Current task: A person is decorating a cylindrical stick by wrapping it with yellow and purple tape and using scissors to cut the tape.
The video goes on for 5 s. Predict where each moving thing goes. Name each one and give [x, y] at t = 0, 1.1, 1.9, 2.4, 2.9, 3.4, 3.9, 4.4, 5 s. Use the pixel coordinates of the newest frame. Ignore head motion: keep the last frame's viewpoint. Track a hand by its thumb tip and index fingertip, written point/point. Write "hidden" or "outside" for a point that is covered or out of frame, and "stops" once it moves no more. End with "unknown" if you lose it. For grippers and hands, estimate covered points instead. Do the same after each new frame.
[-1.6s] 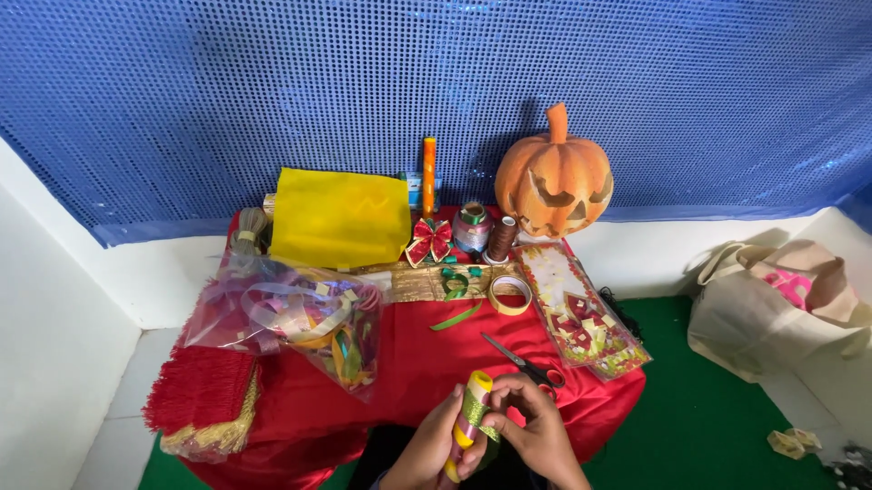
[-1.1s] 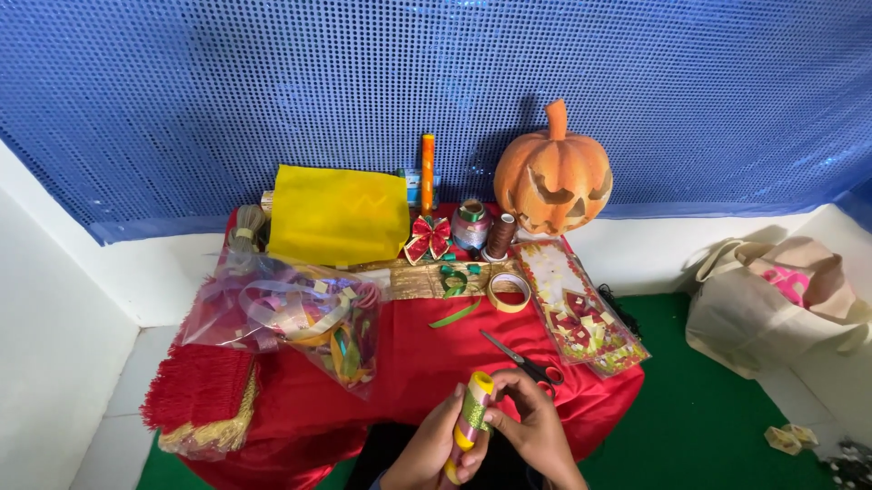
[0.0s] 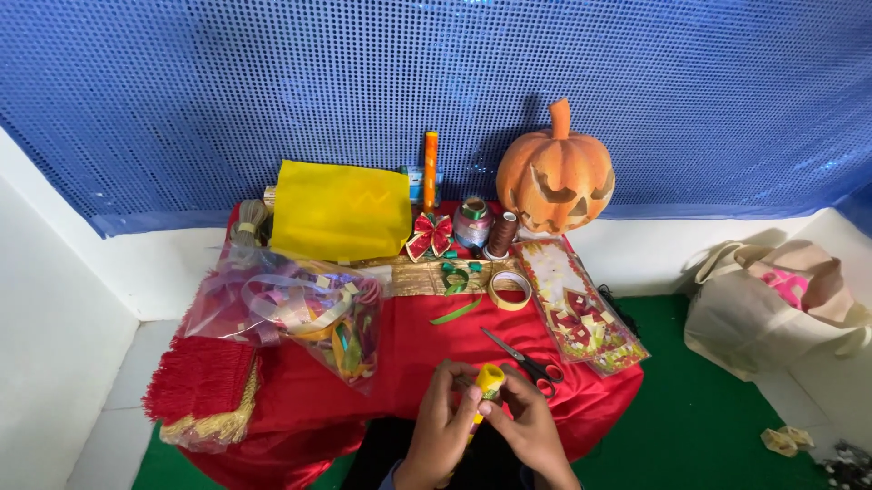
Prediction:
yellow and purple striped stick: [477, 408] [479, 396] [483, 416] [484, 412] [487, 384] [497, 372] [496, 388] [504, 387] [530, 377]
green glitter ribbon: [489, 395] [505, 396] [502, 388] [463, 371] [432, 408] [500, 410] [476, 383] [459, 389] [510, 415]
left hand: [478, 392]/[477, 374] [521, 455]/[522, 418] [464, 390]/[497, 401] [421, 350]/[439, 341] [466, 434]/[472, 416] [506, 454]/[501, 450] [467, 417]/[473, 396] [432, 395]/[438, 387] [502, 484]/[518, 468]
right hand: [481, 408]/[480, 380] [512, 372]/[507, 362] [518, 379]/[507, 368] [512, 377]/[503, 370] [527, 354]/[514, 348] [545, 346]/[535, 353] [543, 356]/[533, 356] [550, 355]/[540, 357] [578, 351]/[569, 351]

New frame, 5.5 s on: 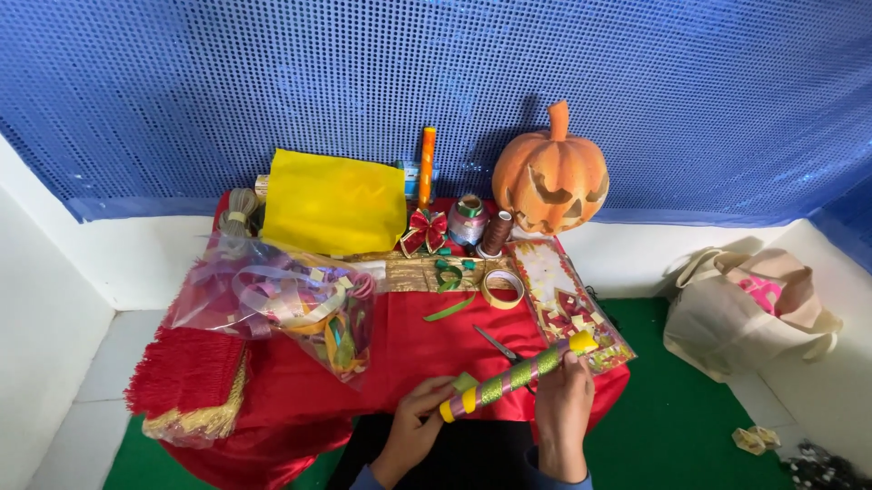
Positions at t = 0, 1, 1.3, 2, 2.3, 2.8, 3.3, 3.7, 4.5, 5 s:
yellow and purple striped stick: [518, 377] [523, 386] [515, 391] [517, 392] [505, 399] [517, 394] [514, 385] [521, 381] [506, 372] [499, 375]
green glitter ribbon: [497, 387] [497, 409] [495, 412] [495, 410] [494, 411] [498, 412] [484, 400] [498, 398] [485, 381] [484, 383]
left hand: [447, 412]/[458, 387] [464, 423]/[473, 488] [475, 428]/[492, 438] [450, 403]/[456, 414] [486, 400]/[493, 412] [473, 428]/[473, 450] [436, 399]/[425, 398] [463, 435]/[453, 433] [446, 413]/[451, 399] [446, 412]/[448, 403]
right hand: [571, 356]/[564, 360] [575, 355]/[563, 358] [566, 358]/[557, 361] [563, 359]/[555, 362] [551, 362]/[537, 358] [561, 362]/[548, 354] [565, 359]/[554, 358] [573, 353]/[562, 351] [559, 346]/[553, 354] [551, 344]/[545, 352]

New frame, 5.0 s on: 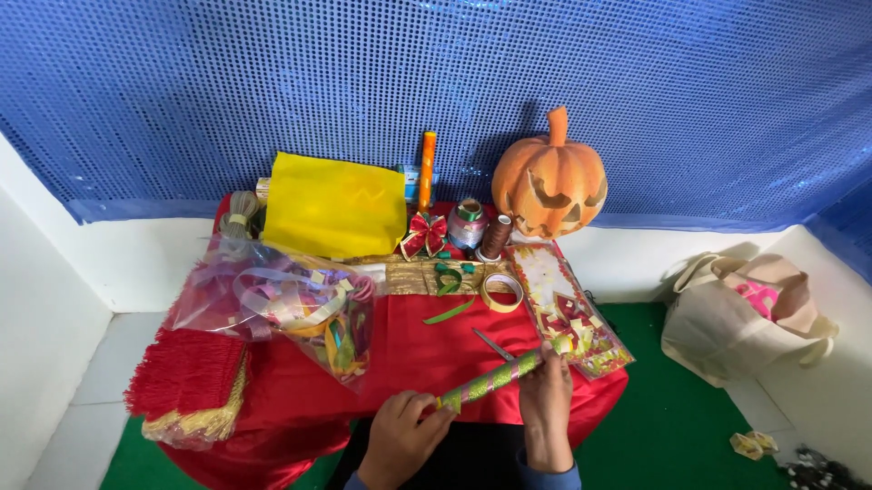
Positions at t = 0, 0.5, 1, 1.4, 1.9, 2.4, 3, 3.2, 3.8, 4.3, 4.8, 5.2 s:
yellow and purple striped stick: [500, 377] [496, 376] [493, 381] [490, 380] [487, 377] [487, 389] [478, 409] [476, 412] [469, 410] [465, 423] [465, 408] [460, 417]
green glitter ribbon: [485, 385] [485, 381] [484, 386] [483, 385] [482, 383] [479, 401] [470, 420] [448, 433] [469, 408] [466, 402] [467, 404] [445, 395]
left hand: [447, 414]/[449, 405] [453, 417]/[447, 401] [447, 415]/[448, 410] [443, 419]/[440, 414] [438, 423]/[439, 408] [409, 444]/[414, 400] [444, 436]/[447, 431] [406, 412]/[405, 386] [461, 442]/[454, 414] [399, 399]/[399, 382] [474, 432]/[455, 389] [434, 416]/[432, 387]
right hand: [551, 346]/[545, 354] [550, 345]/[543, 362] [547, 345]/[536, 351] [542, 342]/[532, 353] [533, 341]/[519, 348] [529, 345]/[515, 354] [502, 361]/[495, 358] [501, 362]/[494, 363] [485, 374]/[480, 367] [486, 375]/[479, 366] [476, 382]/[473, 374] [478, 381]/[474, 371]

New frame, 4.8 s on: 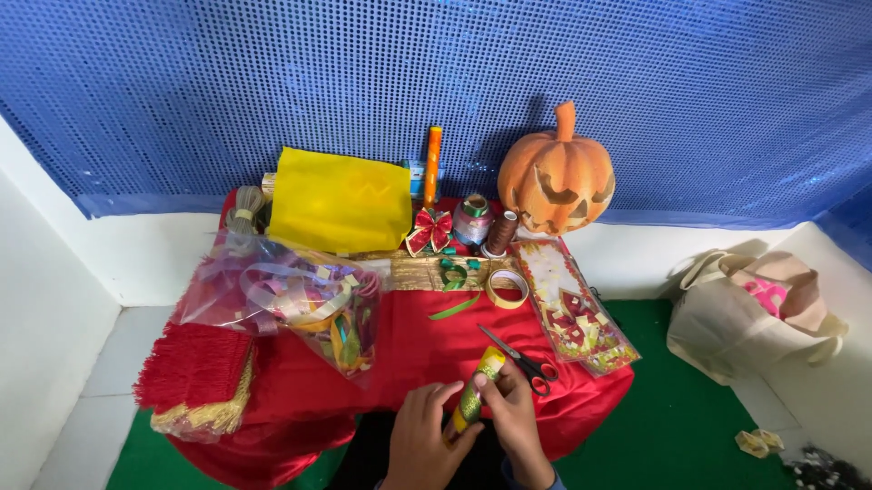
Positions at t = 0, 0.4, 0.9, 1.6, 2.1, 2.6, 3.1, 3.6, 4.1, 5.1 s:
yellow and purple striped stick: [469, 404] [464, 413] [473, 419] [453, 427] [450, 435] [449, 414] [451, 410] [450, 406] [448, 404] [443, 428]
green glitter ribbon: [470, 400] [449, 391] [430, 393] [468, 392] [463, 401] [455, 400] [456, 399] [462, 410] [458, 394] [458, 404]
left hand: [477, 428]/[459, 385] [438, 412]/[435, 382] [392, 391]/[393, 382] [452, 428]/[447, 421] [441, 407]/[471, 402] [466, 426]/[456, 412] [462, 415]/[444, 407] [457, 408]/[442, 419] [450, 401]/[444, 410] [436, 388]/[450, 419]
right hand: [480, 378]/[476, 370] [481, 377]/[477, 367] [491, 371]/[482, 364] [459, 404]/[457, 388] [454, 412]/[454, 395] [460, 410]/[459, 408] [462, 407]/[460, 402] [471, 406]/[466, 372] stops

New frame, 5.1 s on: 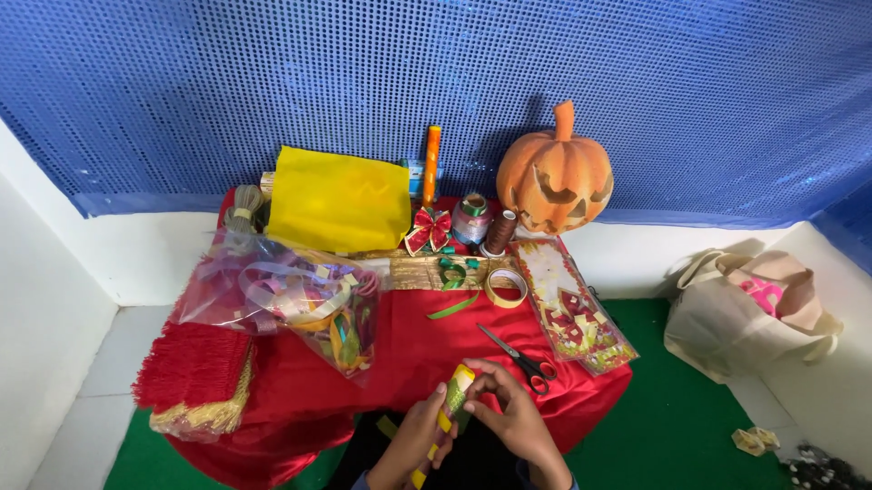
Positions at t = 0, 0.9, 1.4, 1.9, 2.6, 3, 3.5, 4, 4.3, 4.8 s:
yellow and purple striped stick: [441, 425] [440, 428] [451, 439] [461, 432] [468, 405] [472, 404] [471, 399] [475, 401] [466, 387] [447, 359]
green glitter ribbon: [456, 402] [453, 397] [465, 409] [449, 402] [431, 398] [434, 401] [437, 396] [447, 391] [439, 377] [422, 348]
left hand: [434, 386]/[448, 416] [434, 385]/[453, 430] [448, 397]/[478, 439] [464, 407]/[468, 423] [468, 411]/[449, 416] [471, 412]/[448, 420] [474, 415]/[450, 415] [479, 411]/[452, 420] [468, 395]/[442, 418] [450, 361]/[439, 373]
right hand: [468, 408]/[464, 363] [466, 414]/[464, 368] [470, 416]/[461, 385] [493, 406]/[479, 366] [477, 411]/[476, 368] [481, 408]/[485, 357] [483, 405]/[494, 353] [500, 406]/[530, 351] [539, 392]/[570, 361] [575, 328]/[575, 319]

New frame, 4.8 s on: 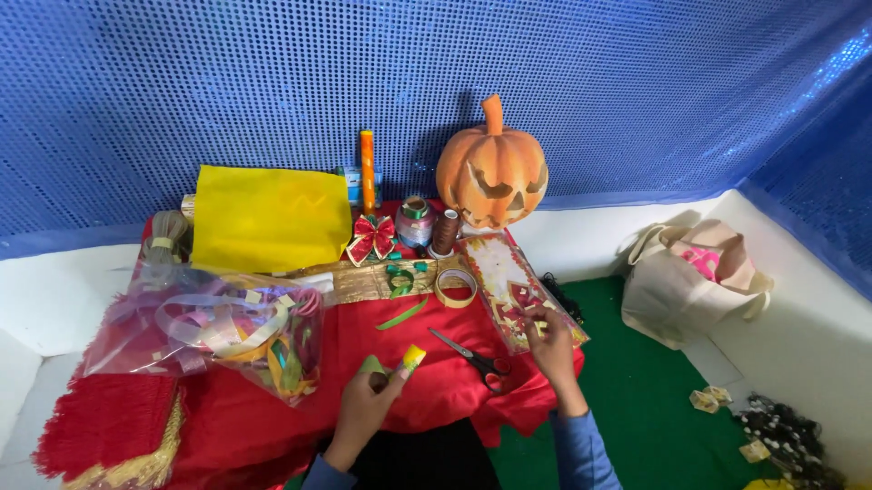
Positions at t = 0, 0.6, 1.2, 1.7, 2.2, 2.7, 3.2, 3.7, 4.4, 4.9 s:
yellow and purple striped stick: [401, 373] [397, 366] [399, 368] [402, 370] [404, 370] [404, 369] [405, 370] [404, 372] [404, 373] [389, 422]
small piece of tape: hidden hidden hidden hidden hidden hidden hidden hidden [521, 283] [434, 359]
left hand: [403, 376]/[394, 389] [400, 365]/[393, 387] [400, 368]/[394, 391] [402, 373]/[392, 398] [404, 372]/[389, 402] [404, 374]/[390, 402] [405, 374]/[389, 402] [405, 374]/[389, 405] [406, 375]/[392, 402] [405, 377]/[387, 410]
right hand: [527, 323]/[527, 314] [498, 294]/[490, 294] [495, 293]/[488, 288] [527, 295]/[528, 297] [516, 290]/[518, 294] [517, 292]/[520, 295] [520, 298]/[520, 297] [520, 300]/[523, 300] [516, 292]/[515, 293] [439, 361]/[439, 359]

